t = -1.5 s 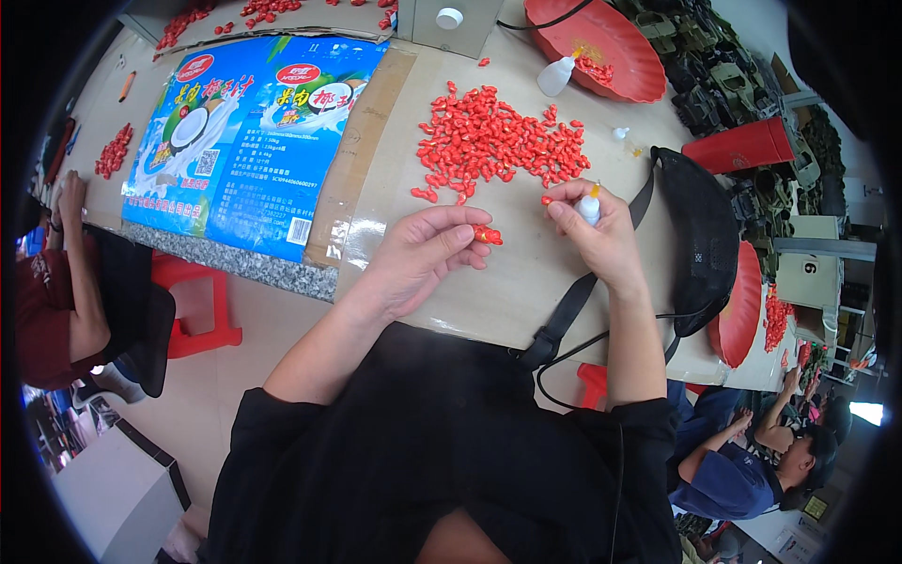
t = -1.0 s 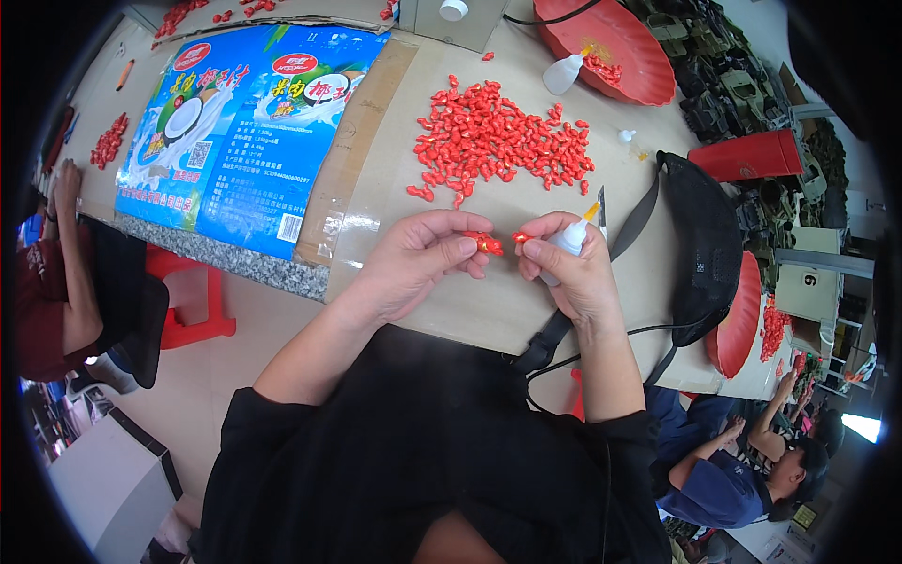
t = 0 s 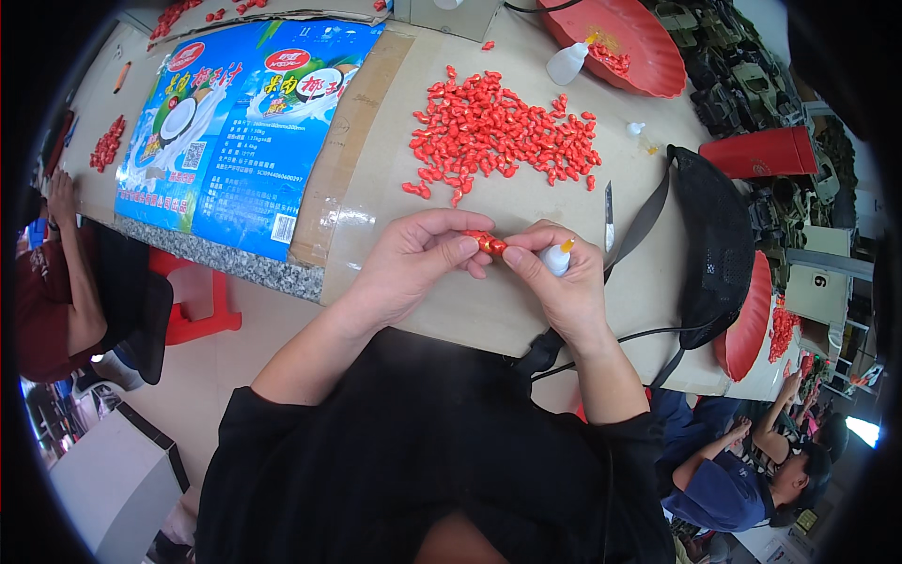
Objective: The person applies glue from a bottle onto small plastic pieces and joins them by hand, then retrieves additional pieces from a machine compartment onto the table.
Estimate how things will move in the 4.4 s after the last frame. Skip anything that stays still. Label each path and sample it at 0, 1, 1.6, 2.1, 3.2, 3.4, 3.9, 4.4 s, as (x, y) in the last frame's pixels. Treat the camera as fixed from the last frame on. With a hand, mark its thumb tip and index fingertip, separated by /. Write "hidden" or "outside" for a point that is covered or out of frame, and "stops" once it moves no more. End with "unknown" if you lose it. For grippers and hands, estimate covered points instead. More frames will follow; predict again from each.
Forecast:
white glue bottle with yellow nozzle: (555, 258) (547, 263) (534, 268) stops

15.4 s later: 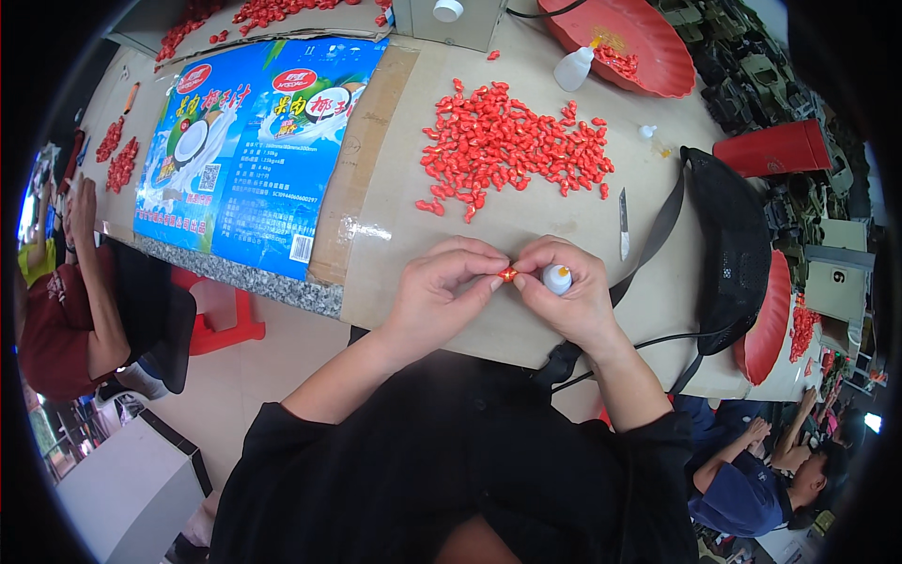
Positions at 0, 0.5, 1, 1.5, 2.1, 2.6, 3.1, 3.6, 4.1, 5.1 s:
white glue bottle with yellow nozzle: (557, 278) (556, 276) (555, 275) (553, 270) (559, 260) (558, 251) (642, 233) (644, 248) (626, 237) (620, 219)
red and gold plastic ornament: (506, 275) (506, 274) (504, 273) (505, 270) (500, 260) (497, 253) hidden hidden hidden hidden
batch of red plastic ornaments: (121, 165) (121, 165) (121, 165) (121, 165) (121, 165) (121, 165) (121, 165) (121, 165) (121, 165) (181, 133)
left hand: (492, 282)/(506, 266) (494, 283)/(507, 268) (494, 283)/(506, 268) (493, 277)/(505, 266) (491, 274)/(500, 255) (490, 265)/(498, 243) (613, 131)/(631, 116) (650, 105)/(651, 98) (180, 149)/(180, 134) (200, 107)/(194, 98)

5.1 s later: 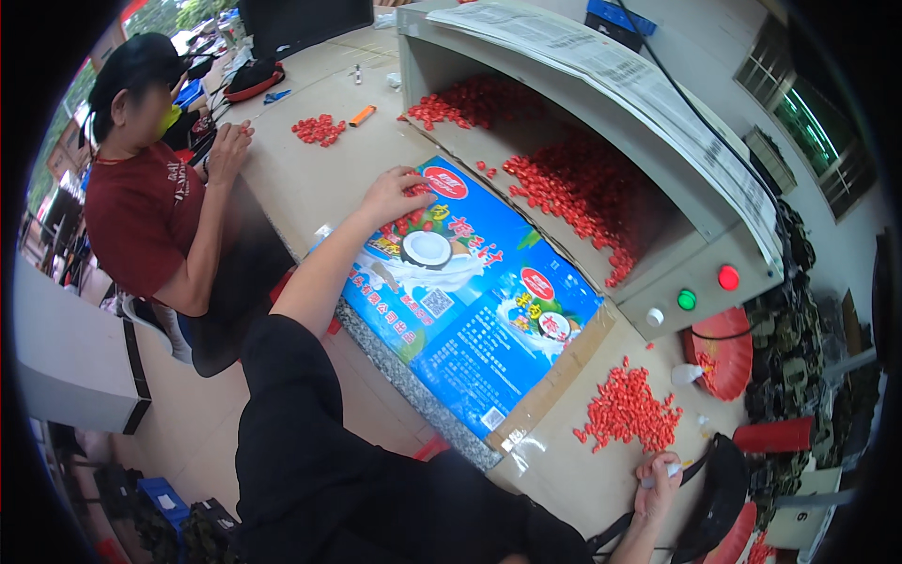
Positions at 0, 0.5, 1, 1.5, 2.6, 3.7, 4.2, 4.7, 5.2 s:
batch of red plastic ornaments: (404, 209) (536, 314) (568, 350) (566, 336) stops
red plastic ornament: hidden hidden hidden hidden (608, 460) (599, 475) (592, 478) stops
left hand: (432, 203)/(426, 184) (555, 304)/(550, 277) (577, 326)/(582, 302) (547, 394)/(553, 372) (601, 457)/(601, 452) (589, 475)/(601, 464) (582, 285)/(589, 275) (611, 280)/(626, 269) (628, 271)/(636, 263)
right hand: (662, 461)/(663, 461) (645, 467)/(648, 466) (647, 468)/(649, 458) (649, 470)/(657, 449) (665, 474)/(661, 463) stops

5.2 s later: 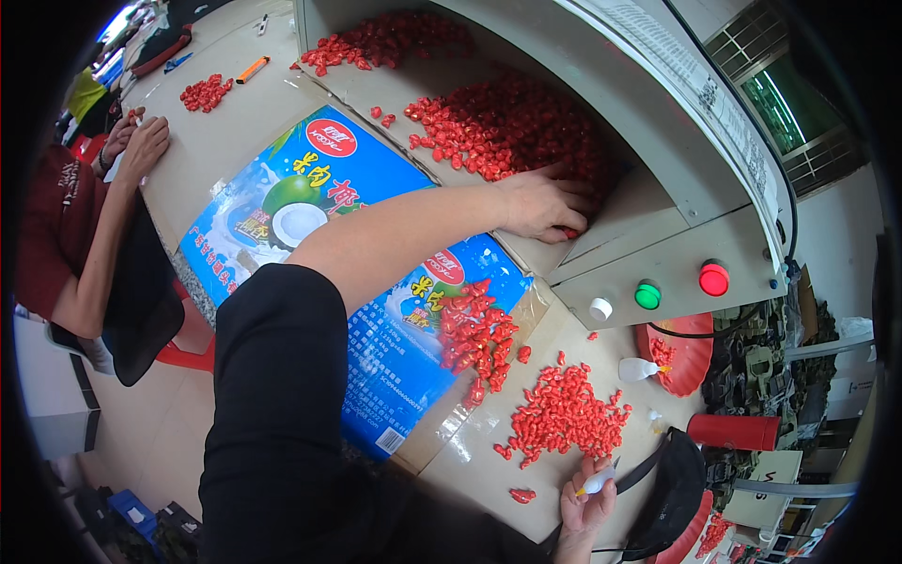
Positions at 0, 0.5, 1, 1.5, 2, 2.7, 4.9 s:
white glue bottle with yellow nozzle: (596, 482) (593, 485) (593, 483) (590, 485) (595, 481) (602, 502) (610, 481)
large heap of red plastic pieces: (510, 130) (497, 118) (501, 119) (499, 118) (505, 126) stops
handful of small red plastic pieces: (540, 423) (540, 423) (540, 423) (540, 423) (540, 423) (559, 395) hidden
left hand: (567, 239)/(578, 229) (563, 187)/(580, 180) (574, 227)/(593, 217) (582, 188)/(594, 174) (518, 346)/(540, 343) (565, 423)/(574, 392) (579, 212)/(576, 206)
right hand: (616, 483)/(604, 472) (616, 485)/(602, 474) (615, 484)/(601, 473) (611, 486)/(598, 472) (613, 481)/(601, 468) (618, 503)/(610, 489) (628, 482)/(618, 469)

